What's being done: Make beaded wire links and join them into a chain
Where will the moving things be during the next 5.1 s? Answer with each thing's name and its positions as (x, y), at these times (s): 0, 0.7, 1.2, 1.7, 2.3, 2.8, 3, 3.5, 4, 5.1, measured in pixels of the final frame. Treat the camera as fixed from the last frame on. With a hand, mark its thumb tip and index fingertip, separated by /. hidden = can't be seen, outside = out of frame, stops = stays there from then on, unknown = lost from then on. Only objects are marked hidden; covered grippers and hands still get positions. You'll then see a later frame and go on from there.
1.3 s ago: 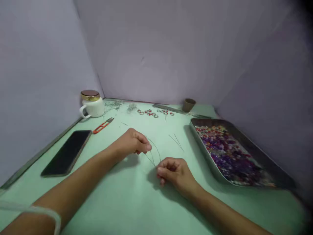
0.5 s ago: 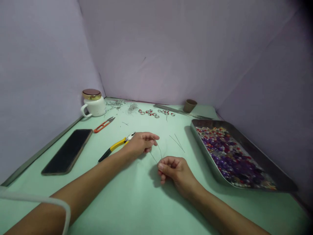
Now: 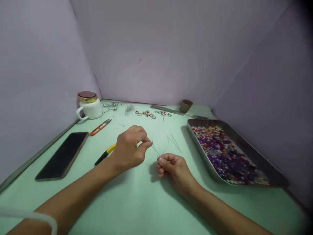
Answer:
left hand: (149, 142)/(148, 147) (148, 152)/(150, 145) (157, 161)/(157, 164) (157, 160)/(158, 164) (158, 158)/(157, 160) (158, 160)/(157, 162) (158, 162)/(157, 164) (157, 162)/(157, 163) (156, 155)/(154, 155) (159, 158)/(156, 159)

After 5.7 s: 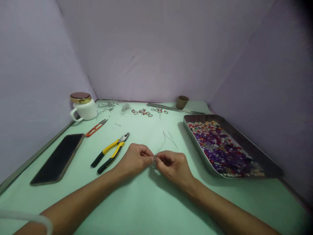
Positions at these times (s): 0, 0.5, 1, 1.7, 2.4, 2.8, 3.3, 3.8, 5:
thin wire with white bead: (155, 157) (156, 155) (155, 157) (154, 155) (154, 149) (157, 150) (158, 158) (151, 162) (154, 155)
left hand: (155, 159)/(153, 160) (155, 158)/(154, 158) (155, 161)/(153, 160) (154, 154)/(152, 155) (149, 152)/(151, 154) (157, 152)/(157, 155) (145, 142)/(148, 143) (151, 167)/(153, 171) (154, 159)/(153, 161)
right hand: (157, 160)/(154, 162) (157, 156)/(157, 161) (156, 158)/(156, 163) (156, 154)/(155, 157) (158, 150)/(155, 152) (159, 151)/(158, 151) (159, 155)/(160, 160) (151, 161)/(152, 164) (154, 159)/(154, 160)

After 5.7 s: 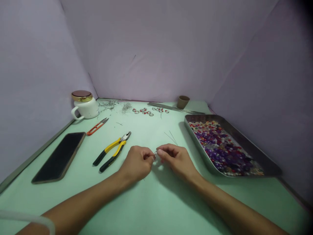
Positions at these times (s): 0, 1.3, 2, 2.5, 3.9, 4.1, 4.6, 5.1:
left hand: (154, 158)/(153, 165) (158, 156)/(158, 164) (159, 154)/(156, 158) (160, 153)/(156, 156) (158, 157)/(155, 158) (158, 157)/(156, 158) (158, 154)/(156, 156) (156, 158)/(154, 160)
right hand: (157, 152)/(156, 153) (160, 155)/(159, 156) (159, 155)/(159, 156) (159, 154)/(158, 155) (159, 160)/(157, 163) (160, 158)/(158, 161) (157, 159)/(156, 158) (157, 158)/(155, 157)

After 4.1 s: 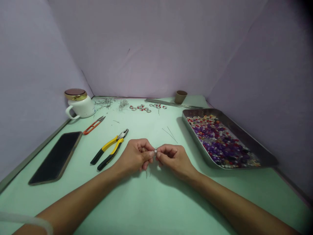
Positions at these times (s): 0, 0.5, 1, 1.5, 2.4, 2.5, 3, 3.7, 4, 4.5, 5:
thin wire with white bead: (155, 152) (155, 150) (154, 151) (154, 150) (152, 148) (150, 148) (148, 146) (155, 159) (155, 158) (159, 155) (155, 153)
left hand: (156, 153)/(153, 154) (156, 151)/(153, 152) (154, 154)/(152, 156) (154, 153)/(153, 156) (153, 150)/(150, 151) (151, 147)/(148, 149) (149, 146)/(146, 147) (155, 160)/(151, 161) (157, 159)/(152, 162) (162, 158)/(156, 161) (156, 156)/(152, 158)

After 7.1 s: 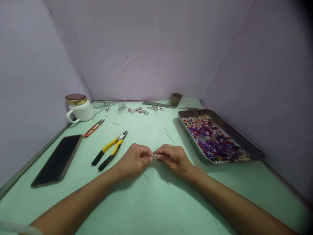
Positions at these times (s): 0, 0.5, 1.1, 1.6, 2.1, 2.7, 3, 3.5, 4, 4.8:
thin wire with white bead: (155, 157) (153, 154) stops
left hand: (153, 159)/(152, 164) (148, 157)/(149, 162) (153, 156)/(151, 160) (153, 154)/(151, 157) (154, 156)/(153, 161) (154, 153)/(153, 156) (155, 155)/(153, 159) (153, 152)/(152, 155) (154, 153)/(153, 156) (154, 155)/(151, 158)
right hand: (157, 156)/(153, 158) (155, 155)/(152, 147) (157, 149)/(154, 148) (154, 153)/(152, 147) (154, 154)/(154, 155) (153, 152)/(152, 152) (154, 154)/(155, 156) (154, 154)/(155, 157) (155, 153)/(155, 155) (155, 154)/(154, 157)

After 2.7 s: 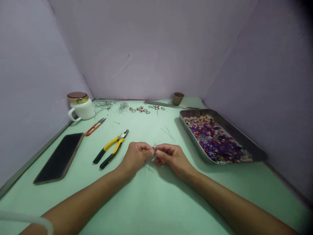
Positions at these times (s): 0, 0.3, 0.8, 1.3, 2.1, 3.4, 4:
left hand: (155, 152)/(154, 155) (156, 154)/(154, 158) (155, 151)/(153, 154) (156, 152)/(154, 155) (155, 154)/(153, 157) (154, 154)/(151, 154) (151, 150)/(147, 151)
right hand: (155, 151)/(153, 151) (156, 153)/(156, 155) (156, 153)/(156, 156) (157, 152)/(157, 154) (156, 153)/(156, 156) (155, 151)/(158, 155) (155, 150)/(161, 155)

